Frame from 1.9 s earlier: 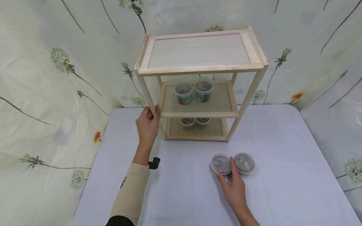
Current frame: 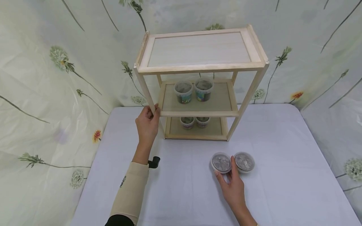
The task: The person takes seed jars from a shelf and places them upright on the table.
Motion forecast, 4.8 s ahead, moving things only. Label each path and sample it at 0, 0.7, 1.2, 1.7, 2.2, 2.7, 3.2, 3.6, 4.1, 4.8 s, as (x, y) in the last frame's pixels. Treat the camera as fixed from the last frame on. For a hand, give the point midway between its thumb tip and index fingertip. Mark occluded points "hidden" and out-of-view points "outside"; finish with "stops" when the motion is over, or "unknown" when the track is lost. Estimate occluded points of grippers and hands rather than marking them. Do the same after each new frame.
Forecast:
right hand: (230, 162) (230, 165) (230, 168) (228, 177) (220, 183) (213, 178) (208, 174) (207, 166) (213, 140) (223, 96)

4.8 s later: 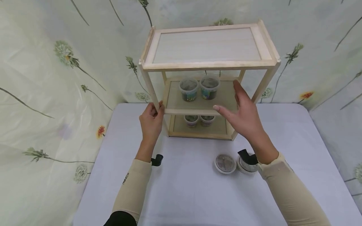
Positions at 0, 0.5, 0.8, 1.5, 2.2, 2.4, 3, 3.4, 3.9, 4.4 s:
seed jar with teal label: (209, 88) (209, 88) (209, 88) (210, 86) (212, 87) (212, 88) (215, 91) (215, 97) (218, 112) (216, 134)
right hand: (229, 94) (222, 84) (220, 84) (216, 83) (217, 84) (218, 85) (218, 89) (219, 95) (224, 113) (222, 135)

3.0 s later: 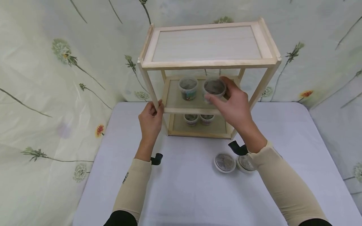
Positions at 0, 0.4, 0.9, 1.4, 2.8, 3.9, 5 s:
seed jar with teal label: (214, 90) (215, 95) (217, 111) (216, 134) (208, 154) (204, 161) (202, 163)
right hand: (218, 88) (219, 94) (223, 112) (221, 134) (212, 152) (209, 158) (208, 161)

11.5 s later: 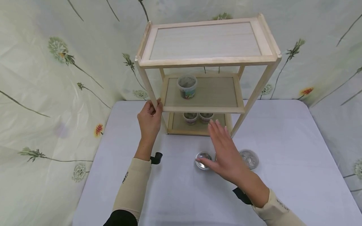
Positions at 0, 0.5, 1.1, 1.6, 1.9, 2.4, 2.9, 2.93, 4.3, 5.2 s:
right hand: (209, 141) (211, 132) (212, 116) (214, 101) (212, 96) (213, 91) (209, 87) (208, 87) (194, 85) (196, 86)

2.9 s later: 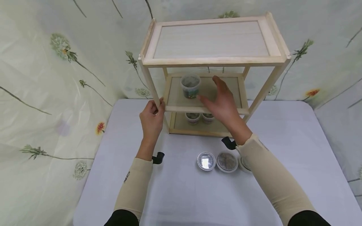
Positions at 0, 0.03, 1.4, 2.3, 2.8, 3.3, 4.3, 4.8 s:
seed jar with teal label: (191, 87) (191, 87) (191, 85) (192, 85) (199, 88) (197, 94) (193, 125) (188, 143)
right hand: (212, 87) (212, 87) (198, 85) (199, 86) (204, 89) (204, 95) (198, 126) (194, 144)

